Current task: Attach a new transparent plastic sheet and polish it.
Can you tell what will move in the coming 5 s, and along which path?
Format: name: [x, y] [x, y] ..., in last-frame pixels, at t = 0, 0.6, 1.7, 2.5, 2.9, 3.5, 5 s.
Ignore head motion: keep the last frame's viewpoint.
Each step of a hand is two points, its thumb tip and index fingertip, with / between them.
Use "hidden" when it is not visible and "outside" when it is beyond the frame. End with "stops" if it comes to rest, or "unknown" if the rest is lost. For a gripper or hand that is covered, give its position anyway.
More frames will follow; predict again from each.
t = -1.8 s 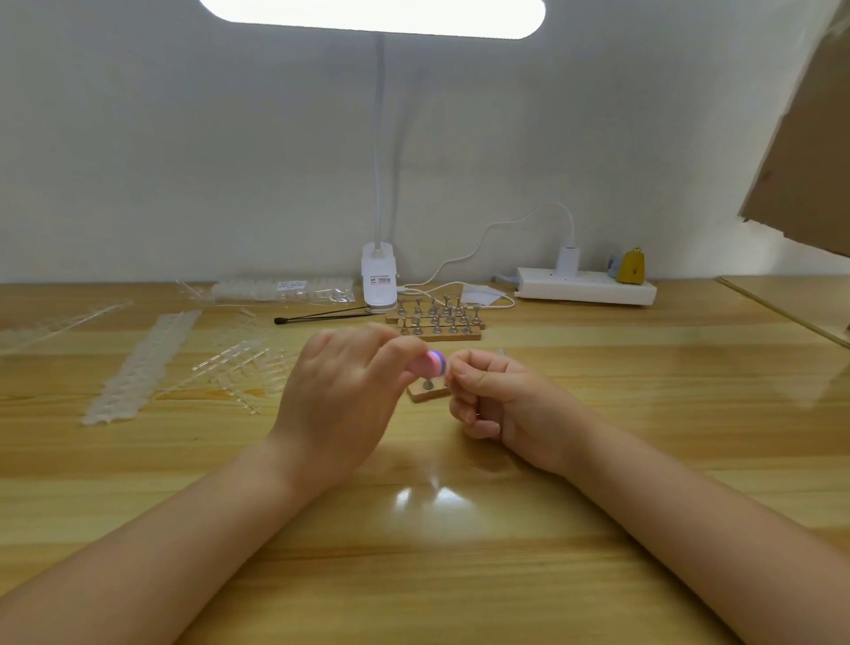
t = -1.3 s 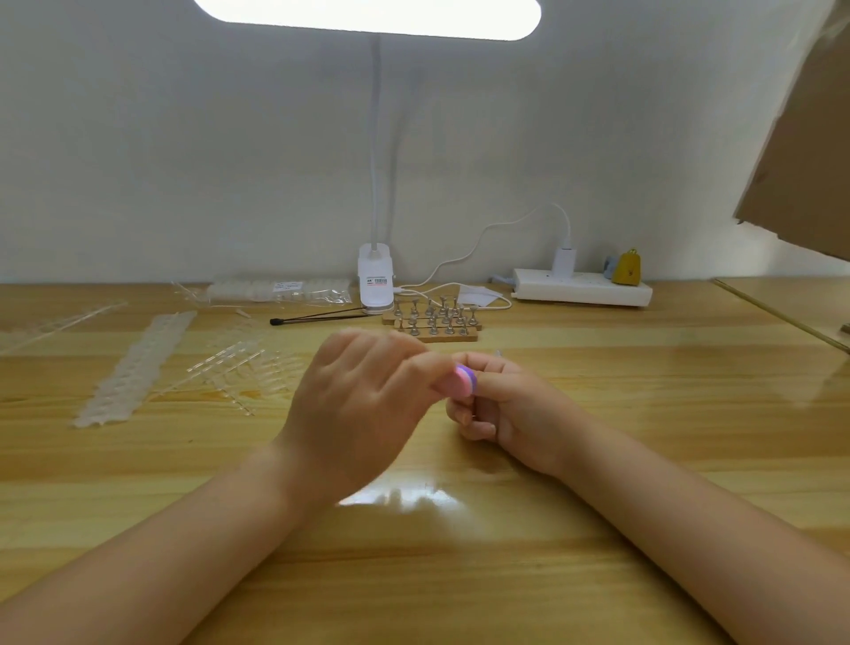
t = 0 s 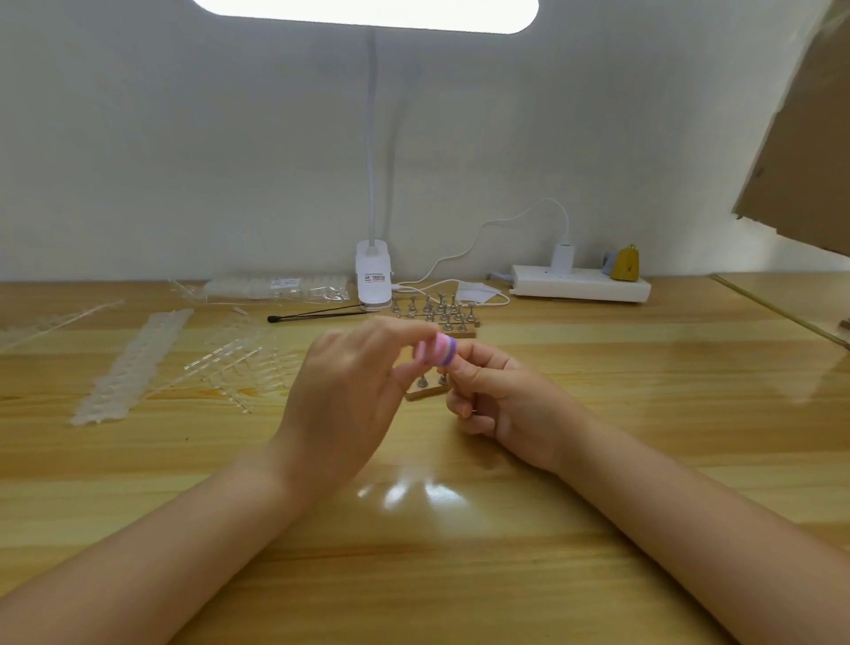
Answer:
pink and purple nail buffer: [437, 350] [416, 352] [389, 349] [383, 370] stops
clear plastic nail tip: hidden [441, 368] [439, 368] [417, 366] hidden hidden [420, 369]
left hand: [432, 356]/[438, 330] [392, 342]/[415, 334] [386, 348]/[366, 348] [422, 375]/[420, 357] [402, 378]/[404, 367] [413, 373]/[414, 355] [419, 379]/[420, 361]
right hand: [443, 367]/[434, 369] [443, 367]/[445, 383] [438, 367]/[439, 389] [431, 358]/[423, 391] [435, 377]/[430, 389] [428, 379]/[428, 383] [429, 377]/[420, 369]

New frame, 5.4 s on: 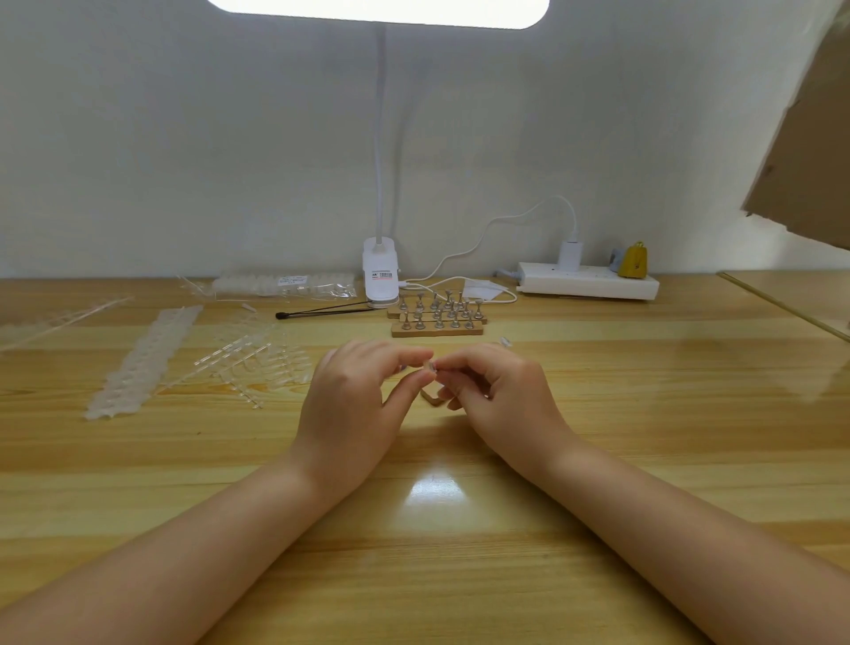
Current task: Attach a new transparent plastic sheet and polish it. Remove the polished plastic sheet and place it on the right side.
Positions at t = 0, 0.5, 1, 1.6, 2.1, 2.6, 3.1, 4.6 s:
wooden nail stand holder: [441, 396] [441, 396] [441, 396] [441, 396] [470, 379] [475, 386] [642, 303] [836, 309]
small metal nail stand: [437, 371] [439, 373] [442, 366] [445, 380] [443, 383] [433, 375] [600, 290] hidden
clear plastic nail tip: [430, 364] [432, 370] [440, 357] [445, 369] [443, 370] [433, 363] [599, 282] hidden
left hand: [431, 376]/[429, 358] [431, 383]/[433, 362] [434, 374]/[428, 332] [417, 363]/[421, 343] [423, 364]/[387, 409] [401, 361]/[402, 315] [516, 332]/[514, 248] [597, 359]/[581, 311]
right hand: [445, 370]/[433, 364] [445, 372]/[434, 373] [443, 371]/[438, 367] [444, 377]/[443, 391] [499, 368]/[501, 336] [506, 404]/[517, 385] [658, 336]/[681, 330] [778, 315]/[794, 344]

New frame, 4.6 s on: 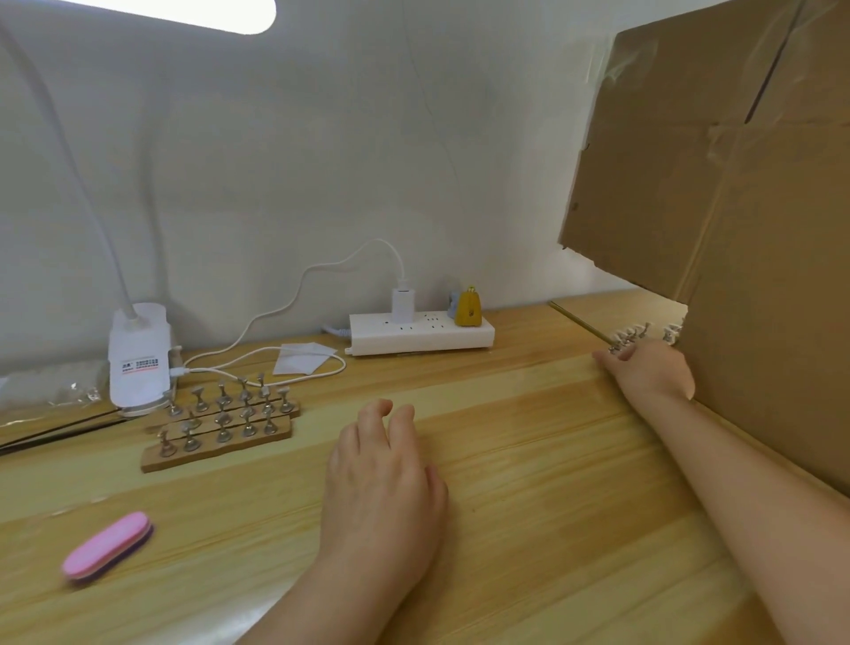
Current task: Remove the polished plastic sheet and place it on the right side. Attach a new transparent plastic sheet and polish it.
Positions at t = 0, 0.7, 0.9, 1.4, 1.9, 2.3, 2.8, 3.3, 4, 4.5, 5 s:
wooden nail stand holder: [218, 446] [218, 446] [218, 446] [218, 446] [189, 465] [156, 500] [240, 552] outside hidden hidden hidden
left hand: [431, 452]/[409, 390] [422, 448]/[404, 396] [430, 436]/[409, 413] [139, 534]/[135, 511] outside outside outside [29, 551]/[36, 541] outside outside outside
right hand: [598, 349]/[613, 376] [586, 372]/[593, 325] [533, 386]/[533, 354] [326, 439]/[323, 407] [285, 435]/[282, 405] [263, 455]/[289, 441] [365, 472]/[369, 455] [292, 509]/[300, 473] [319, 500]/[318, 472] [320, 499]/[318, 481] [321, 502]/[315, 491]

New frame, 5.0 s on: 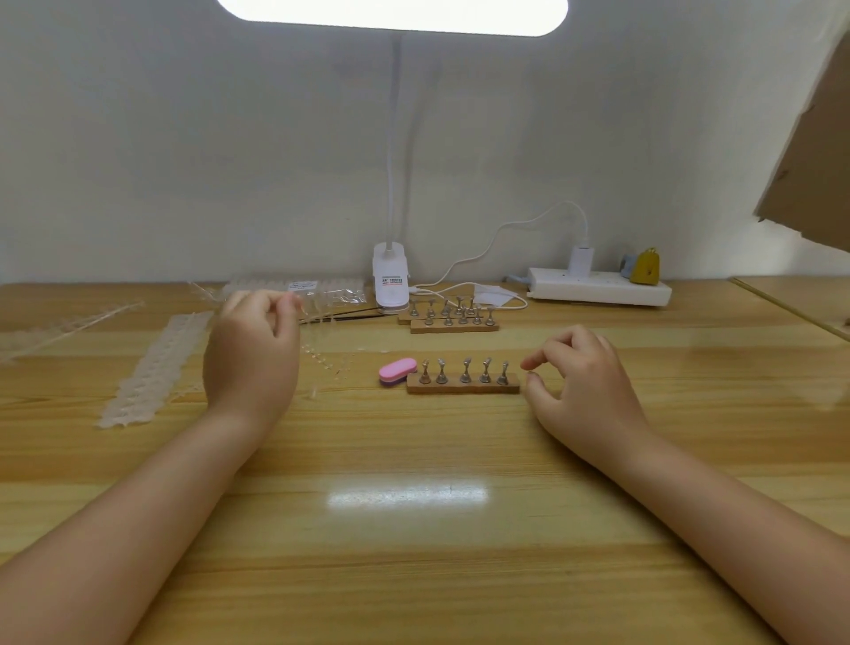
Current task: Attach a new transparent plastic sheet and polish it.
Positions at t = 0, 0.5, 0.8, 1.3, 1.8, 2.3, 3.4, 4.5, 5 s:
clear plastic sprue of nail tips: [313, 326] [434, 340] [464, 348] [452, 348] [448, 349] [317, 367] [327, 364] stops
clear plastic nail tip: hidden hidden hidden [451, 384] [457, 374] [463, 382] [446, 382] hidden [468, 377]
left hand: [283, 293]/[295, 313] [416, 335]/[426, 344] [454, 388]/[440, 339] [441, 371]/[444, 373] [430, 371]/[447, 375] [307, 342]/[285, 374] [426, 360]/[430, 359] [397, 378]/[406, 379] [395, 357]/[383, 336]
right hand: [530, 377]/[526, 368] [462, 371]/[459, 414] [463, 370]/[454, 380] [450, 385]/[444, 392] [462, 375]/[454, 385] [467, 379]/[456, 385] [444, 386]/[439, 364] [508, 372]/[511, 384] [469, 375]/[467, 384]

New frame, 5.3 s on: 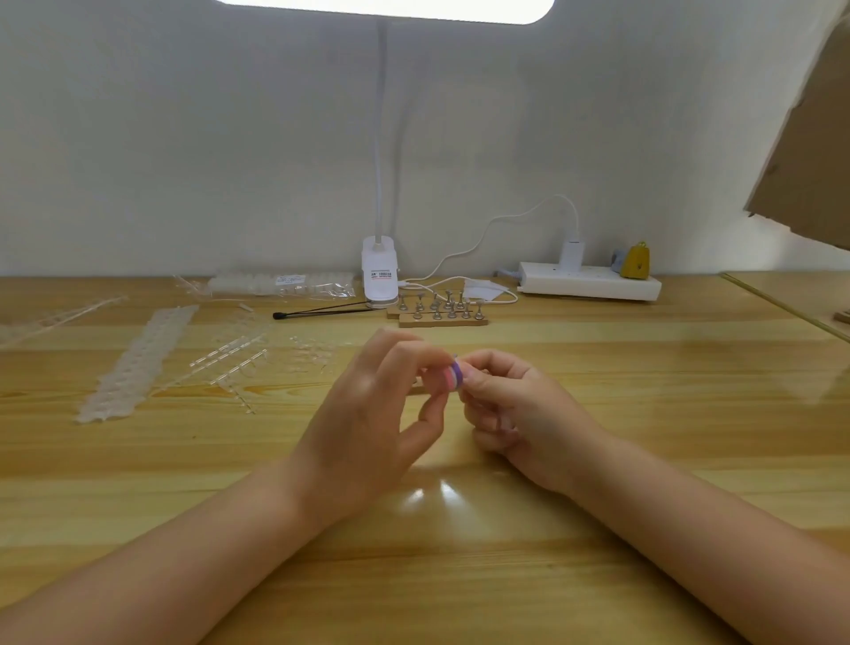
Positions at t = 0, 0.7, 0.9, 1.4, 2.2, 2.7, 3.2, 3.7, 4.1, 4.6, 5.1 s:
pink and purple nail buffer: [445, 378] [457, 385] [430, 364] [452, 380] [436, 366] [446, 380] [456, 395] [458, 390] [463, 394] [470, 400] [477, 407]
left hand: [440, 387]/[446, 355] [441, 387]/[458, 362] [418, 368]/[432, 342] [431, 382]/[452, 361] [425, 370]/[441, 347] [416, 384]/[456, 369] [424, 381]/[454, 369] [426, 396]/[469, 387] [397, 379]/[428, 361] [390, 373]/[426, 358] [451, 404]/[486, 400]
right hand: [454, 373]/[451, 378] [449, 375]/[451, 380] [449, 378]/[443, 381] [452, 375]/[446, 378] [457, 369]/[451, 376] [452, 390]/[454, 391] [448, 386]/[459, 402] [444, 398]/[462, 409] [444, 385]/[464, 405] [448, 369]/[462, 390] [442, 372]/[456, 398]

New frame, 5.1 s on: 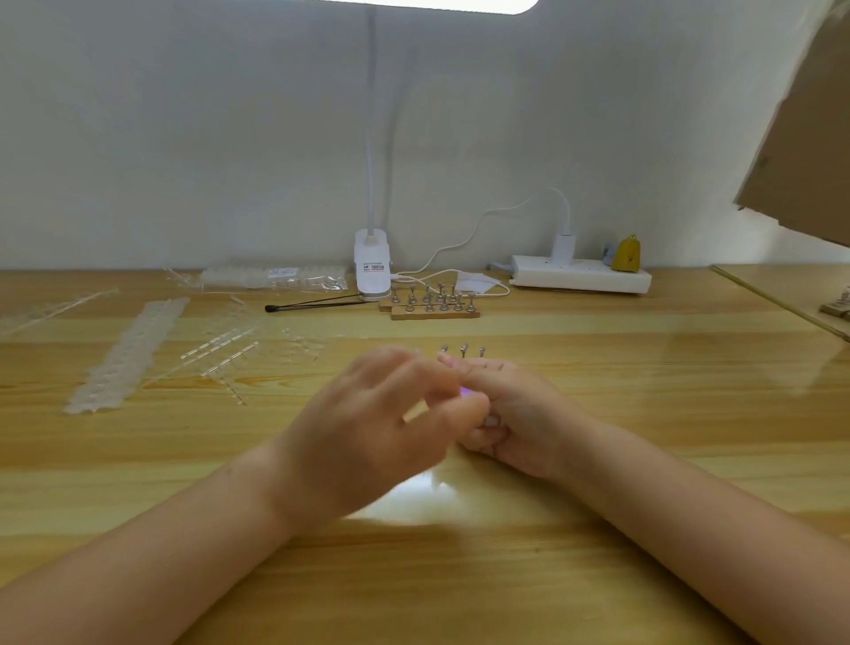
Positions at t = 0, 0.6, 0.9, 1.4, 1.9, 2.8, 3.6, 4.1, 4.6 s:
pink and purple nail buffer: [464, 395] [403, 355] [404, 352] [411, 361] [417, 360] [412, 366] [469, 383] [416, 365] [466, 381]
left hand: [439, 394]/[473, 388] [387, 363]/[404, 341] [405, 356]/[408, 331] [418, 359]/[417, 335] [413, 363]/[417, 341] [400, 368]/[416, 345] [437, 381]/[455, 366] [397, 367]/[413, 353] [445, 380]/[458, 359]
right hand: [431, 362]/[445, 388] [435, 357]/[442, 387] [438, 363]/[458, 368] [436, 381]/[429, 375] [438, 376]/[429, 377] [447, 361]/[443, 367] [445, 376]/[451, 386] [445, 371]/[445, 382] [437, 383]/[437, 381]

